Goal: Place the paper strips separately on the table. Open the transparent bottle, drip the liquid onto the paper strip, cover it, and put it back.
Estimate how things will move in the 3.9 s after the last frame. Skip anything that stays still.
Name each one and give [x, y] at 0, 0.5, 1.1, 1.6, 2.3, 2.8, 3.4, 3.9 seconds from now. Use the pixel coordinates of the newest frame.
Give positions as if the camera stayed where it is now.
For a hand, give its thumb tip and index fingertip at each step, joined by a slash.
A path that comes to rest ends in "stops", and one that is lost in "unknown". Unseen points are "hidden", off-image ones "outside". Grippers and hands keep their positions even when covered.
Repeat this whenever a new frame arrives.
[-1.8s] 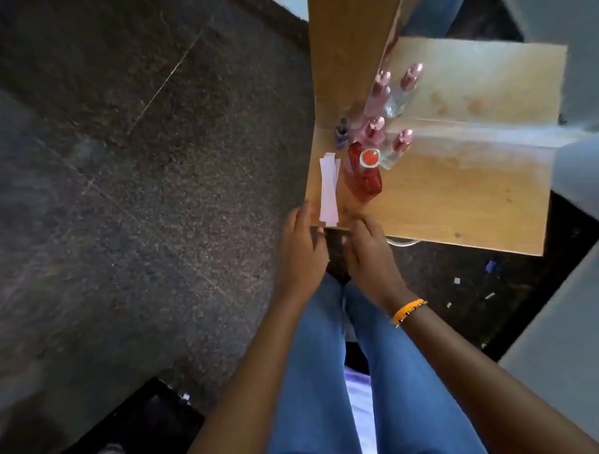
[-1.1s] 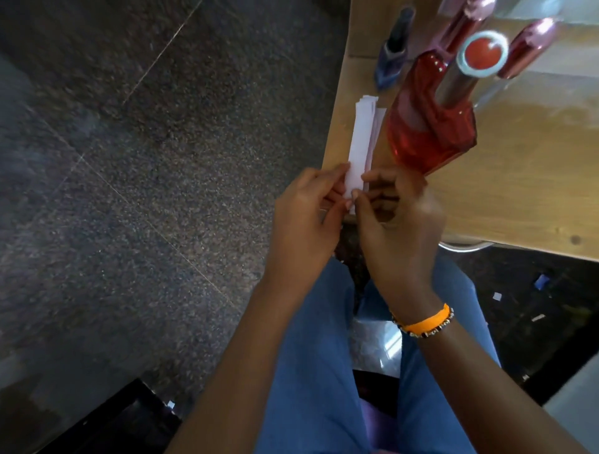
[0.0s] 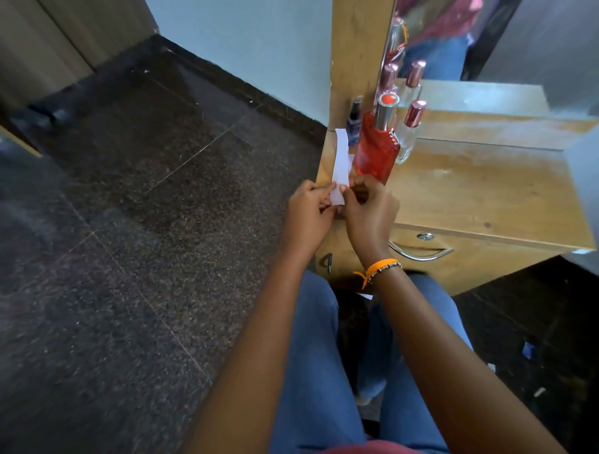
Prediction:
white paper strip: [341, 167] [444, 170] [468, 181] [494, 171] stops
clear glass perfume bottle: [404, 143] [404, 143] [404, 143] [404, 143] [431, 207] [429, 208] [426, 209] [480, 197]
rose-gold bottle cap: [415, 113] [415, 113] [415, 113] [413, 115] [459, 174] [470, 161] [488, 197] [488, 197]
left hand: [336, 204]/[334, 179] [342, 190]/[349, 176] [399, 202]/[410, 196] [396, 198]/[410, 195] [436, 217]/[436, 186] [436, 223]/[435, 191] [431, 225]/[427, 193] [460, 176]/[464, 167]
right hand: [345, 186]/[344, 188] [415, 192]/[430, 190] [422, 201]/[432, 197] [396, 149]/[408, 132] [440, 194]/[447, 185] [468, 159]/[472, 147] [483, 197]/[507, 167] [458, 225]/[483, 177]

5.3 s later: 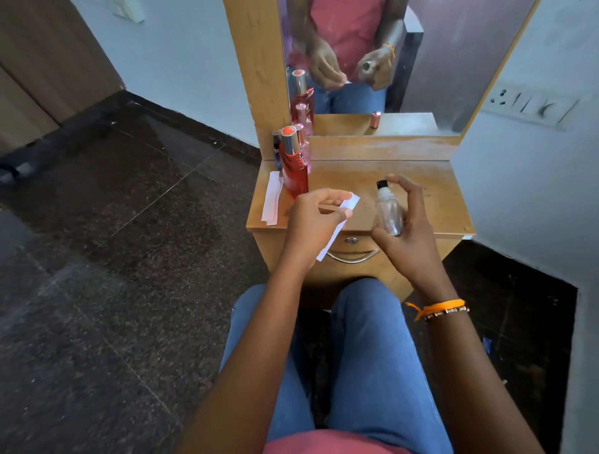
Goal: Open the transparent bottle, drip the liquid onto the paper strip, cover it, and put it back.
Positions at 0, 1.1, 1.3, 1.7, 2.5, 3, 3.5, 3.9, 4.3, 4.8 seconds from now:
white paper strip: [338, 227] [337, 225] [336, 223] [348, 212] [362, 199] stops
clear glass perfume bottle: [389, 212] [367, 214] [368, 211] [392, 213] [398, 213] [382, 204] [368, 202] [367, 206] [374, 206] [365, 165]
rose-gold bottle cap: [386, 200] [386, 200] [386, 200] [386, 200] [386, 200] [394, 190] [402, 178] [378, 176] [384, 173] [376, 139]
left hand: [346, 210]/[349, 194] [350, 215]/[338, 189] [348, 214]/[335, 188] [352, 197]/[342, 186] [362, 206]/[356, 182] [384, 222]/[380, 188] [369, 219]/[362, 185] [365, 222]/[361, 191] [377, 219]/[365, 197] [370, 228]/[368, 208]
right hand: [370, 228]/[387, 178] [371, 225]/[354, 185] [369, 223]/[355, 181] [381, 222]/[385, 182] [377, 216]/[399, 181] [392, 186]/[390, 168] [403, 180]/[402, 170] [379, 178]/[375, 161] [369, 209]/[371, 187] [366, 170]/[363, 148]

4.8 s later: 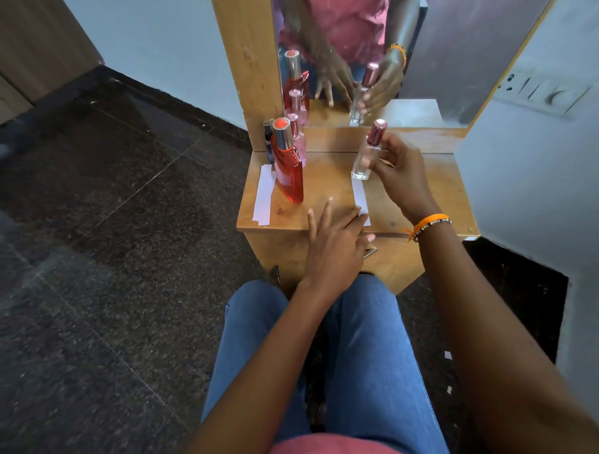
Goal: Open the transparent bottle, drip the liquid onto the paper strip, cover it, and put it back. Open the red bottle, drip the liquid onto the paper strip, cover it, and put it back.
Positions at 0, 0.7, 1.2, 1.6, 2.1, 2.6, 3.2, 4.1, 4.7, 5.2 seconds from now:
white paper strip: hidden hidden [262, 193] [262, 193] [261, 190] [260, 190] [259, 191] [255, 199] [298, 213] [387, 202]
rose-gold bottle cap: [377, 132] [365, 139] stops
left hand: [369, 230]/[367, 207] [351, 230]/[352, 213] [240, 228]/[245, 204] [242, 216]/[247, 198] [259, 207]/[251, 198] [254, 208]/[253, 202] [251, 211]/[250, 200] [251, 206]/[248, 199] [304, 217]/[306, 220] [316, 189]/[264, 154]
right hand: [366, 166]/[363, 142] [380, 180]/[384, 171] [278, 220]/[269, 207] [277, 226]/[269, 211] [277, 214]/[268, 203] [254, 202]/[260, 203] [248, 205]/[258, 203] [269, 208]/[269, 214] [305, 231]/[309, 226] [388, 212]/[392, 208]

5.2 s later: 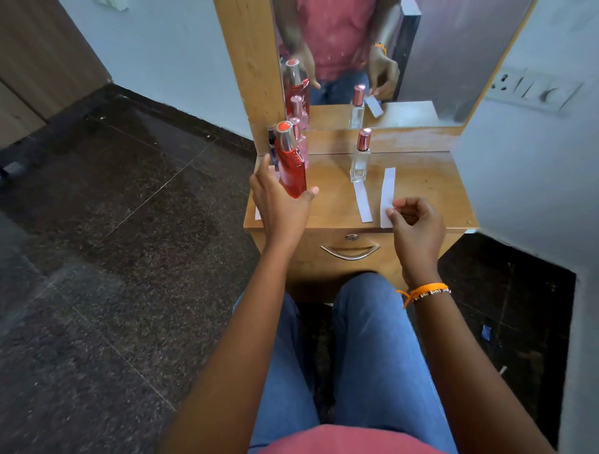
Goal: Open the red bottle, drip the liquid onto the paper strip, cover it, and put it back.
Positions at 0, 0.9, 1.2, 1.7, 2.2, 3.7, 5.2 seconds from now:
white paper strip: [387, 198] [384, 190] [386, 199] [389, 220] hidden [387, 193] [380, 216]
red perfume bottle: [292, 171] [295, 175] [332, 187] [351, 235] [307, 225] [433, 219] [430, 230]
silver cap with red top: [285, 135] [289, 139] [348, 162] [377, 186] [350, 174] [329, 190] [329, 190]
left hand: [318, 188]/[269, 156] [317, 179]/[277, 143] [358, 203]/[324, 160] [374, 240]/[363, 202] [318, 228]/[312, 195] [391, 212]/[388, 198] [371, 192]/[383, 178]
right hand: [389, 208]/[392, 203] [377, 207]/[382, 197] [354, 151]/[351, 132] [391, 114]/[380, 144] [347, 183]/[353, 159] [434, 195]/[428, 177] [441, 203]/[439, 172]

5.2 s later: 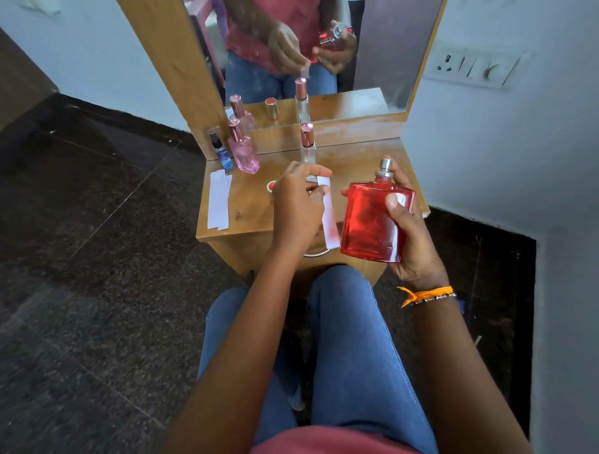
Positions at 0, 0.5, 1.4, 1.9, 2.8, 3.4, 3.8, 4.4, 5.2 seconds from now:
white paper strip: [328, 212] [314, 223] [316, 230] [316, 226] [340, 199] [333, 180] [320, 189] stops
red perfume bottle: [376, 222] [359, 236] [345, 214] [352, 217] [382, 230] [379, 233] [368, 238] [319, 255] [322, 223]
silver cap with red top: [272, 188] [272, 188] [272, 188] [272, 188] [272, 188] [272, 188] [283, 190] [299, 193] [328, 173]
left hand: [319, 188]/[328, 173] [312, 196]/[309, 177] [313, 205]/[314, 181] [315, 202]/[313, 176] [350, 212]/[341, 190] [345, 206]/[336, 181] [307, 202]/[292, 159] [299, 184]/[290, 163] [314, 243]/[311, 219]
right hand: [377, 195]/[379, 162] [352, 213]/[362, 167] [319, 223]/[318, 185] [322, 216]/[331, 173] [360, 214]/[376, 177] [359, 216]/[374, 179] [347, 222]/[364, 177] [298, 242]/[310, 176] [331, 168]/[332, 158]

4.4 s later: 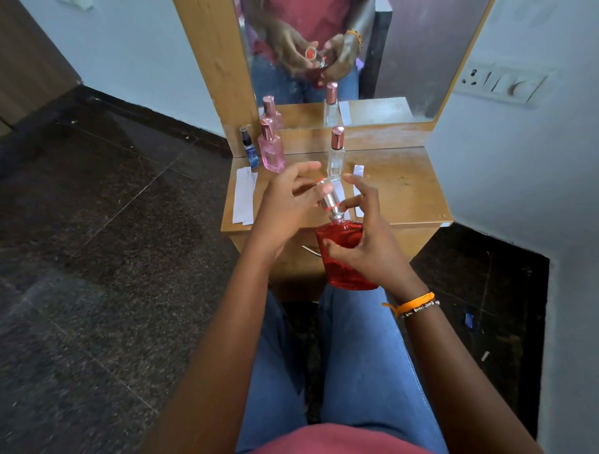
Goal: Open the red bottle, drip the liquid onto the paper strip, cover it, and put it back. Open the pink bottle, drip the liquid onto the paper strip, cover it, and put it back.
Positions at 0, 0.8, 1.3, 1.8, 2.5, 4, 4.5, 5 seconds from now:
red perfume bottle: [346, 255] [349, 224] [349, 219] [359, 223] [395, 164] [360, 153] stops
silver cap with red top: [328, 194] [363, 175] [363, 170] [374, 174] [429, 119] [367, 111] stops
left hand: [331, 184]/[322, 163] [340, 243]/[338, 220] [341, 236]/[338, 211] [354, 236]/[349, 217] [362, 228]/[363, 202] [349, 229]/[351, 199] [240, 222]/[236, 207] [232, 234]/[239, 205]
right hand: [324, 241]/[343, 177] [366, 171]/[369, 161] [362, 170]/[370, 159] [364, 180]/[383, 159] [397, 163]/[415, 144] [371, 181]/[386, 165] [257, 207]/[252, 197] [248, 205]/[251, 201]

